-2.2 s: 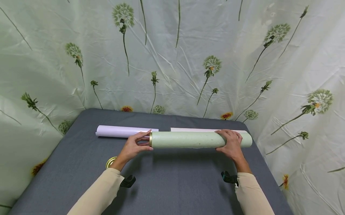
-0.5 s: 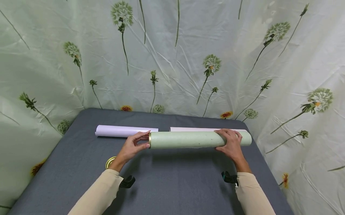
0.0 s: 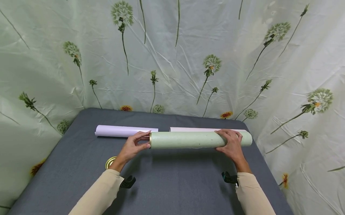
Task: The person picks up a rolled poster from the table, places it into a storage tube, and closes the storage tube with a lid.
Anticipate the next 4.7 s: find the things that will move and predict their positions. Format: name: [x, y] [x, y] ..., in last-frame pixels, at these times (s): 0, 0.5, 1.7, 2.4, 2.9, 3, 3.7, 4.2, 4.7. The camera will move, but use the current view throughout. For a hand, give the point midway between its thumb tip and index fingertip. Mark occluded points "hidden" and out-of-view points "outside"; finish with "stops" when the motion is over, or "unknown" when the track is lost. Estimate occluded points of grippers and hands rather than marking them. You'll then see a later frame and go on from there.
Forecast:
right hand: [216, 141] [215, 141] [214, 143] [214, 145] [213, 146] [214, 146] [212, 145] [211, 145] [209, 144]

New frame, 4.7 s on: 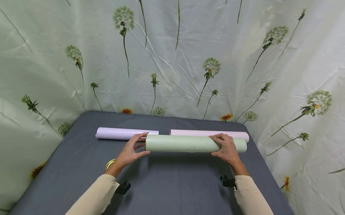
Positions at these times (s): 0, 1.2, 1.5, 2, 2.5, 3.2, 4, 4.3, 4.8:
light green storage tube: [196, 144] [193, 143] [191, 142] [186, 144] [180, 146] [174, 149] stops
left hand: [147, 143] [159, 144] [157, 143] [151, 144] [146, 147] [142, 150] [141, 153] stops
right hand: [209, 146] [206, 145] [203, 145] [198, 146] [191, 149] [185, 152] stops

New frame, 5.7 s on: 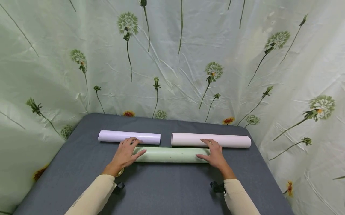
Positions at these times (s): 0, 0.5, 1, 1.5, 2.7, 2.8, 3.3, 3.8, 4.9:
left hand: [141, 147] [120, 136] [115, 137] [116, 137] [118, 138] [119, 137] [118, 136] [115, 135] [114, 133]
right hand: [198, 148] [221, 141] [228, 142] [226, 142] stops

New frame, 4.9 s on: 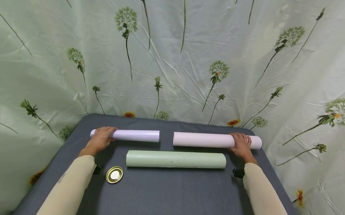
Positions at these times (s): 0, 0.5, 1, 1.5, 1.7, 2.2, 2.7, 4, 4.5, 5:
rolled lavender poster: [125, 135] [124, 133] [124, 131] [126, 131] [126, 131] [129, 130] [131, 131] [136, 131] [138, 130] [140, 130]
left hand: [113, 135] [112, 133] [112, 132] [113, 131] [114, 131] [117, 131] [119, 131] [122, 130] [124, 131] [126, 130]

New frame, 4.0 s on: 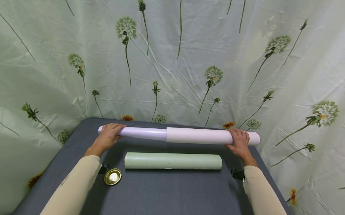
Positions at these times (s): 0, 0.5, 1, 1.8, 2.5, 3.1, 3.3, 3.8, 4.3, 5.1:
rolled lavender poster: [134, 133] [136, 132] [138, 132] [142, 133] [146, 133] [146, 133] [147, 133] [148, 133] [149, 133] [152, 133]
left hand: [121, 132] [123, 133] [125, 132] [129, 133] [133, 133] [133, 133] [133, 133] [134, 133] [134, 133] [138, 133]

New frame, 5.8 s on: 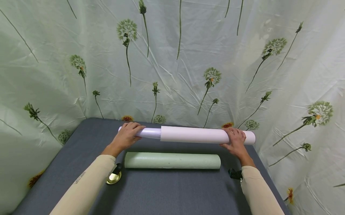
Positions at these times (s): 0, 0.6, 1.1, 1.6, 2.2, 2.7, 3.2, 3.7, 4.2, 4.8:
left hand: [141, 134] [145, 134] [146, 135] [149, 136] [152, 136] [154, 136] [154, 137] [151, 135] [143, 131] [131, 130]

